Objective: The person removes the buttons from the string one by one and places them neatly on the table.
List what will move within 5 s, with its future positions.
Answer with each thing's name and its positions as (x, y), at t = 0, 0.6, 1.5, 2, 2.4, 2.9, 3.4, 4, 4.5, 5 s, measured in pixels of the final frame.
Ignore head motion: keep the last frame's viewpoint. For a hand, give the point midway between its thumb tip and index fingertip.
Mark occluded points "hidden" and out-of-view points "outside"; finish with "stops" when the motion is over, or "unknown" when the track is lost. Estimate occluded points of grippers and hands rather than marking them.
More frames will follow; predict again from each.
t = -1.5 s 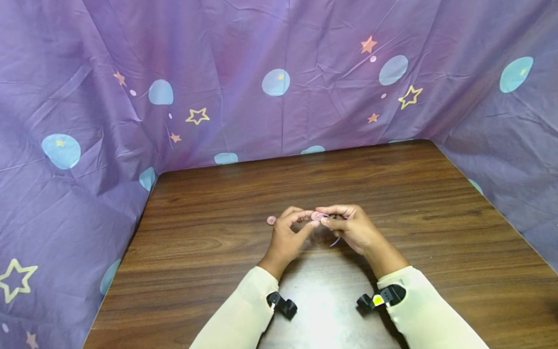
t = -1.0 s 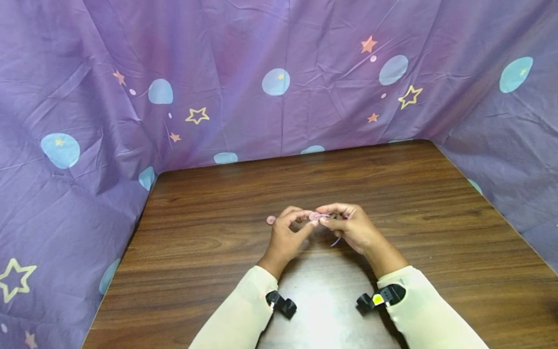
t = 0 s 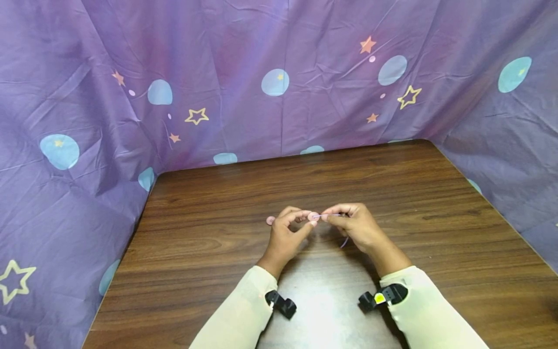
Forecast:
purple string with buttons: (335, 215) (339, 210) (340, 209) (340, 209) stops
right hand: (330, 215) (339, 210) (340, 208) (340, 209) (342, 207) stops

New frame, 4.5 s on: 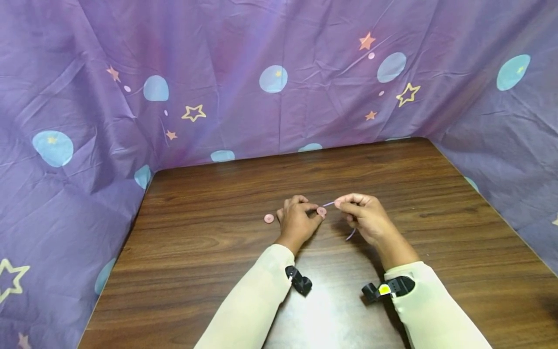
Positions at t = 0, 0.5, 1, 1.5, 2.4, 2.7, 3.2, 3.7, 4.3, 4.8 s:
purple string with buttons: (340, 204) (341, 204) (344, 203) (344, 203) (341, 203) (341, 205) (332, 210) (326, 218) (320, 223) (314, 229)
translucent gray button: hidden hidden hidden hidden hidden (335, 204) (323, 210) (313, 219) (306, 224) (299, 232)
left hand: (329, 210) (329, 209) (329, 210) (327, 211) (315, 219) (314, 225) (308, 232) stops
right hand: (342, 203) (343, 202) (343, 198) (344, 199) (339, 200) (336, 202) (328, 207) (322, 217) (315, 224) (311, 231)

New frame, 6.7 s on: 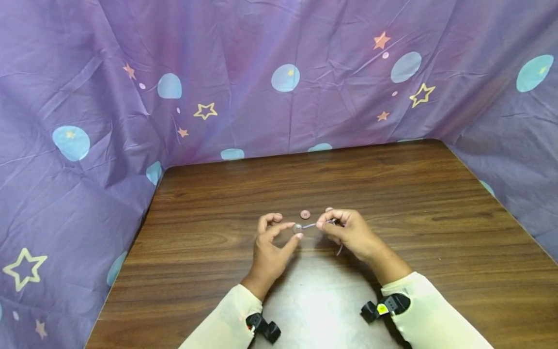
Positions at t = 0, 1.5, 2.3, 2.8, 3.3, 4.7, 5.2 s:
purple string with buttons: (324, 224) (331, 215) (340, 212) (344, 210) (343, 209) stops
translucent gray button: (297, 229) (275, 225) (277, 229) stops
left hand: (306, 229) (283, 224) (285, 229) (286, 231) stops
right hand: (326, 225) (330, 216) (338, 210) (342, 204) (343, 204) (336, 208) (336, 208)

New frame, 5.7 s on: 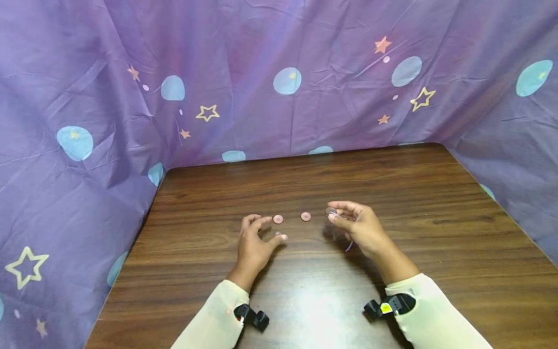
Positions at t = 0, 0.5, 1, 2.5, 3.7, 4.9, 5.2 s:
translucent gray button: (331, 211) (329, 213) (327, 214) (321, 217) (316, 219) (297, 221) (296, 222)
left hand: (287, 227) (295, 224) (308, 221) (330, 217) (325, 219) (306, 221) (305, 223)

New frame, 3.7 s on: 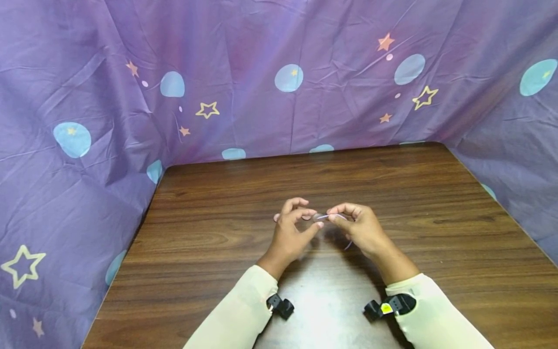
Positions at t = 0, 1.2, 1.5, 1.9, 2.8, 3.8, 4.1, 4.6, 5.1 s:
translucent gray button: (317, 218) (298, 221) (297, 222) (297, 226) (303, 229) (308, 231) stops
left hand: (327, 218) (307, 220) (306, 222) (307, 226) (314, 227) (318, 230) stops

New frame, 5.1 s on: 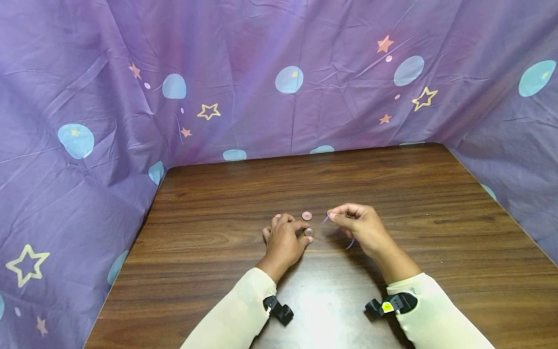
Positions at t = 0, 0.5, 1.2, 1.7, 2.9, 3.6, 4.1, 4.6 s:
translucent gray button: hidden hidden hidden (331, 213) (325, 220) (324, 219) (323, 222) (317, 225)
right hand: (336, 215) (341, 213) (336, 210) (335, 211) (331, 221) (331, 219) (332, 223) (331, 226)

